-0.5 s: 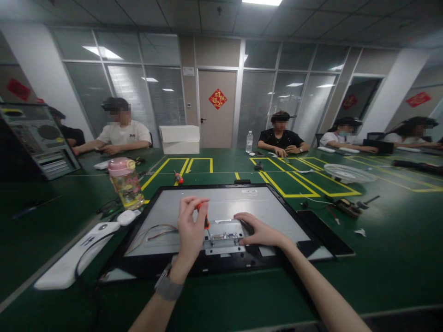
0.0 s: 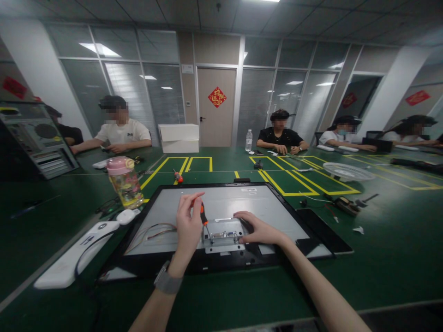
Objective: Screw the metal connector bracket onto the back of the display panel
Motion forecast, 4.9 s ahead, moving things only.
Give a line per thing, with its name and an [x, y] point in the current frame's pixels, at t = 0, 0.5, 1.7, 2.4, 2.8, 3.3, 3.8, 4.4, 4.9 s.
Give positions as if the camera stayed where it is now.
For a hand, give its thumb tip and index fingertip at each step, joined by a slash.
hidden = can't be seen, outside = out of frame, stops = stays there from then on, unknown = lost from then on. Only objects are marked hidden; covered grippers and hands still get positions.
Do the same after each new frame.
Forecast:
left hand: [199, 199]/[204, 195] [194, 198]/[202, 196] [191, 204]/[196, 202] [199, 210]/[202, 201] [198, 212]/[201, 199] [195, 209]/[201, 200] [196, 209]/[198, 200] [199, 211]/[199, 205] [196, 211]/[199, 204]

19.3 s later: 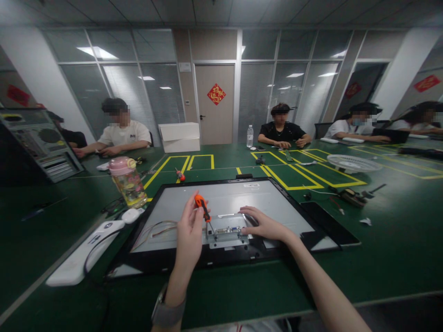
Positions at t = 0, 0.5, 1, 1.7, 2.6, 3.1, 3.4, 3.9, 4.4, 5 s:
orange and black screwdriver: [206, 213] [245, 219] hidden hidden [177, 208] [180, 210] stops
left hand: [202, 207]/[198, 193] [267, 316]/[262, 240] [233, 207]/[233, 199] [204, 209]/[204, 210] [173, 192]/[174, 190] stops
right hand: [241, 233]/[237, 214] [241, 231]/[237, 214] [241, 233]/[237, 213] [242, 233]/[237, 214] [219, 238]/[218, 242] [218, 239]/[218, 243] [220, 239]/[220, 243] [218, 224]/[217, 226] [221, 232]/[216, 235] [218, 240]/[216, 246]

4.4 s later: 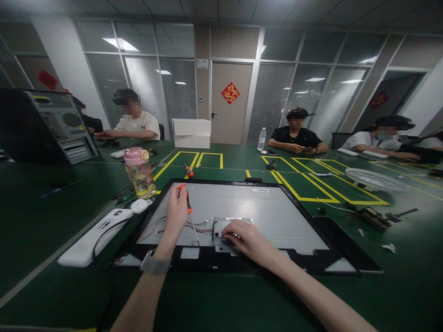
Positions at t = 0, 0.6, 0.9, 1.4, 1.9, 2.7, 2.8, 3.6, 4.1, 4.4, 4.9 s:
orange and black screwdriver: [189, 207] [189, 207] [189, 208] [190, 208] [191, 208] [193, 210] [193, 209] [211, 206] [239, 213] [242, 205] [241, 212]
left hand: [185, 188]/[187, 186] [186, 188]/[187, 186] [185, 188]/[187, 186] [187, 188]/[188, 187] [188, 188]/[189, 187] [190, 189]/[191, 187] [190, 189]/[191, 188] [209, 190]/[206, 184] [238, 198]/[233, 189] [247, 199]/[242, 189] [240, 201]/[235, 190]
right hand: [229, 236]/[223, 238] [225, 243]/[222, 249] [225, 241]/[224, 246] [225, 242]/[226, 246] [224, 242]/[226, 246] [241, 228]/[235, 230] [247, 225]/[241, 219] [248, 241]/[240, 223] [247, 217]/[241, 212] [242, 210]/[239, 202] [253, 238]/[245, 217]

